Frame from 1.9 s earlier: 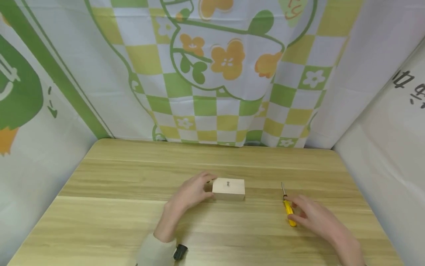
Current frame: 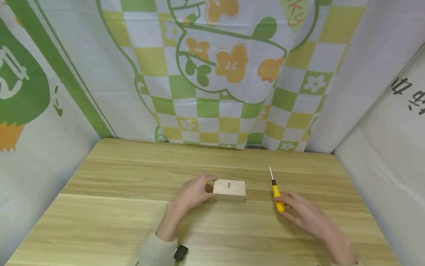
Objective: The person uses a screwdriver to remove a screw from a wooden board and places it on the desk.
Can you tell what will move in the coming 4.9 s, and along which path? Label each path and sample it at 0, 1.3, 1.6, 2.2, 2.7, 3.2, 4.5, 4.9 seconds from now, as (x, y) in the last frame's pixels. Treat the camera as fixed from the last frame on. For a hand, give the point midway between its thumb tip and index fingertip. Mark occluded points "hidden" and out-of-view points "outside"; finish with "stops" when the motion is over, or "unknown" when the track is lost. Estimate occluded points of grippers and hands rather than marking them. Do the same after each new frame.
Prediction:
yellow-handled screwdriver: (276, 192) (240, 183) (238, 175) (235, 173) (234, 170) (232, 167) stops
right hand: (270, 206) (236, 184) (234, 175) (230, 169) (228, 166) (224, 164) (217, 159) (217, 158)

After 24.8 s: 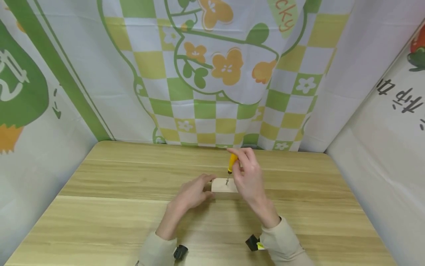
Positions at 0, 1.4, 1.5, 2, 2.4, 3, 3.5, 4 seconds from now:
yellow-handled screwdriver: (231, 165) (236, 166) (237, 166) (246, 165) (252, 165) (260, 169) (266, 171) (267, 172)
left hand: (210, 184) (209, 183) (209, 184) (213, 184) (218, 180) (223, 182) stops
right hand: (226, 155) (229, 156) (229, 156) (239, 157) (246, 158) (254, 160) (259, 164) (260, 166)

